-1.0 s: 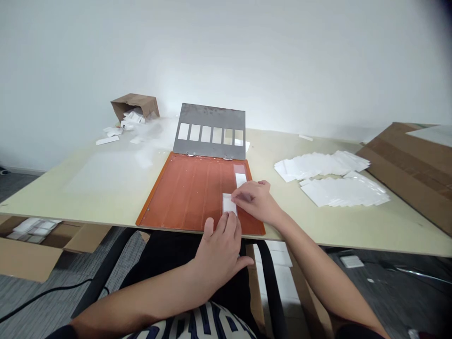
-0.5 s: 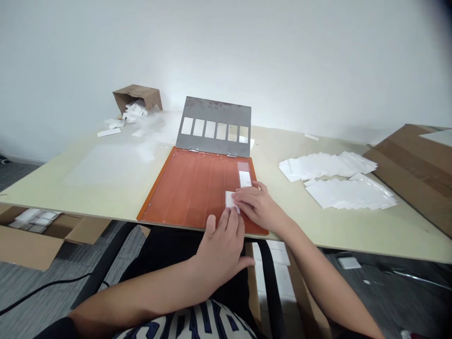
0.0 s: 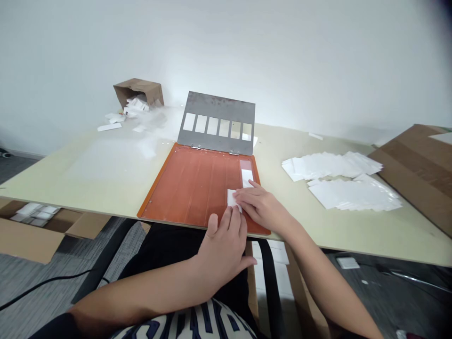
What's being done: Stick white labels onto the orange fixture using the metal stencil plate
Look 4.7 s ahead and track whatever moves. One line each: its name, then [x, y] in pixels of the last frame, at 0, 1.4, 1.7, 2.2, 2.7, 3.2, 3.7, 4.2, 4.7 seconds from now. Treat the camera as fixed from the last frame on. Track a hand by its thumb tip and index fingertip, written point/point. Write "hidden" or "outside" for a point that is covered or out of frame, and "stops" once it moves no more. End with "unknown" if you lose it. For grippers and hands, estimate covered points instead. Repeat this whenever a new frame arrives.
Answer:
white label in clear sleeve: [234, 200] [234, 199] [234, 200] [234, 199] [234, 200] [234, 201] [235, 211] [238, 217] [275, 187]
left hand: [257, 257]/[242, 216] [256, 257]/[242, 214] [256, 257]/[242, 214] [255, 257]/[243, 214] [255, 257]/[242, 216] [255, 258]/[240, 217] [235, 234]/[240, 228] [237, 238]/[245, 235] [261, 247]/[273, 243]
right hand: [243, 201]/[234, 204] [245, 199]/[235, 204] [245, 199]/[234, 203] [245, 200]/[235, 205] [247, 205]/[236, 208] [256, 206]/[235, 203] [269, 215]/[260, 211] [270, 225]/[269, 225] [281, 186]/[286, 180]

